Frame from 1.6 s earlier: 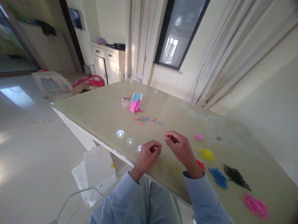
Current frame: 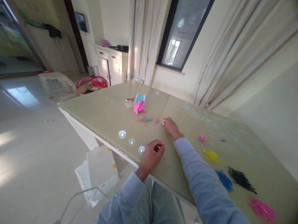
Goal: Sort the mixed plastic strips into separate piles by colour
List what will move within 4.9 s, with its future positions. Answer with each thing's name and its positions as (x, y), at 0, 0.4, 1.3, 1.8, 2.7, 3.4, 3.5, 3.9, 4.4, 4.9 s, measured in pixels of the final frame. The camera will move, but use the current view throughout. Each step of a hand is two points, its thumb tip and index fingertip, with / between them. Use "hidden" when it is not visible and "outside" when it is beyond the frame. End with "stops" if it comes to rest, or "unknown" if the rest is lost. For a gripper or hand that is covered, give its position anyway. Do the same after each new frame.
blue plastic strip: (162, 123) (163, 126) (215, 169) (242, 185) (228, 179) hidden hidden hidden hidden hidden
left hand: (163, 147)/(165, 146) (163, 147)/(164, 146) (165, 148)/(162, 145) (165, 149)/(161, 145) (167, 150)/(161, 145) (166, 149)/(162, 146) (166, 149)/(162, 147) (165, 147)/(164, 147) (141, 123)/(144, 121) (144, 123)/(144, 124)
right hand: (164, 123)/(161, 125) (161, 124)/(163, 127) (222, 174)/(217, 168) (252, 189)/(245, 185) (235, 181)/(228, 178) (183, 175)/(178, 173) (179, 172)/(174, 170) (180, 168)/(175, 167) stops

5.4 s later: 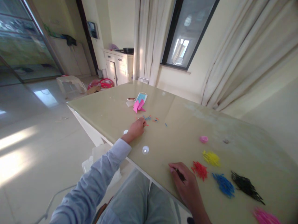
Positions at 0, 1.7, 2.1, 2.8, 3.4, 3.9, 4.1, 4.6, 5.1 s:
red plastic strip: (146, 125) (222, 175) (204, 163) hidden hidden hidden hidden hidden hidden
blue plastic strip: (166, 125) (166, 125) (166, 125) (166, 125) (166, 125) (166, 125) (166, 125) (166, 125) (170, 130)
left hand: (144, 125)/(146, 126) (227, 177)/(220, 170) (204, 161)/(206, 163) (196, 155)/(195, 156) (158, 146)/(158, 147) (155, 141)/(156, 143) (155, 141)/(157, 143) (155, 139)/(156, 142) (155, 138)/(154, 139)
right hand: (172, 167)/(168, 167) (172, 169)/(168, 166) (172, 171)/(168, 172) (172, 170)/(167, 167) (177, 165)/(173, 163) (163, 133)/(162, 133) (163, 125)/(162, 121) (167, 125)/(165, 127) (172, 133)/(171, 133)

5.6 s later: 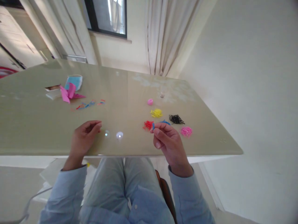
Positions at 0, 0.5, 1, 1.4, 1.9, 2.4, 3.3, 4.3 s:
blue plastic strip: (153, 126) (168, 132) hidden hidden hidden hidden hidden hidden
left hand: (102, 124)/(101, 123) (104, 126)/(102, 124) (104, 126)/(102, 125) (105, 126)/(104, 125) (107, 126)/(109, 126) (90, 118)/(94, 116) (84, 106)/(87, 107) (111, 113)/(115, 113)
right hand: (156, 129)/(155, 128) (172, 133)/(171, 131) (171, 127)/(171, 126) (172, 125)/(171, 125) (129, 139)/(126, 141) (126, 136)/(129, 137) (127, 133)/(129, 134) (128, 133)/(127, 135)

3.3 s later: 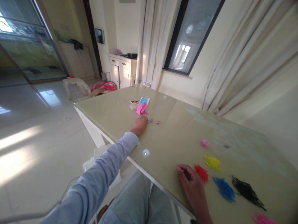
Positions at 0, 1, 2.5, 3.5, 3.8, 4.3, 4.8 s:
left hand: (147, 121)/(148, 122) (187, 149)/(185, 148) (232, 178)/(230, 179) (161, 144)/(161, 147) (160, 142)/(160, 146) stops

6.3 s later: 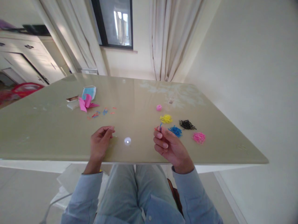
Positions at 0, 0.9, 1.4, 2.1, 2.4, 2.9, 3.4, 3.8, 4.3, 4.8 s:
blue plastic strip: (161, 126) (177, 130) hidden hidden hidden hidden hidden hidden hidden hidden
blue plastic strip: hidden hidden hidden hidden hidden hidden hidden (106, 114) (135, 123) (165, 128)
left hand: (113, 128)/(113, 129) (117, 129)/(115, 130) (117, 129)/(116, 130) (113, 119)/(115, 122) (103, 118)/(105, 114) (101, 114)/(104, 115) (103, 112)/(104, 114) (102, 115)/(108, 120) (136, 127)/(138, 127) (166, 130)/(164, 129)
right hand: (162, 129)/(159, 131) (177, 130)/(176, 132) (180, 129)/(179, 130) (147, 143)/(146, 144) (148, 143)/(148, 143) (148, 144)/(149, 143) (147, 144)/(148, 143) (147, 143)/(148, 144) (149, 142)/(147, 145) (149, 145)/(147, 147)

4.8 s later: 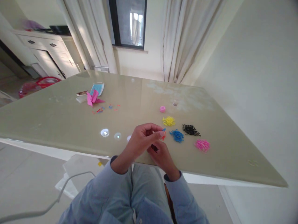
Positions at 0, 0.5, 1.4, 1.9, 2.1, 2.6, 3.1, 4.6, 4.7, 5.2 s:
blue plastic strip: (111, 107) (111, 107) (111, 107) (111, 107) (111, 107) (111, 107) (111, 107) (105, 109) (104, 109) (120, 122)
left hand: (164, 132)/(163, 132) (178, 132)/(180, 134) (121, 129)/(122, 130) (120, 134)/(122, 134) (120, 135)/(123, 134) (121, 135)/(124, 134) (121, 134)/(124, 134) (120, 134)/(123, 134) stops
right hand: (147, 146)/(145, 147) (149, 149)/(143, 148) (147, 145)/(145, 147) (130, 127)/(131, 130) (118, 115)/(119, 117) (113, 109)/(112, 108) (112, 106)/(111, 108) (108, 108)/(107, 111) (106, 109)/(107, 112) (119, 126)/(124, 130)

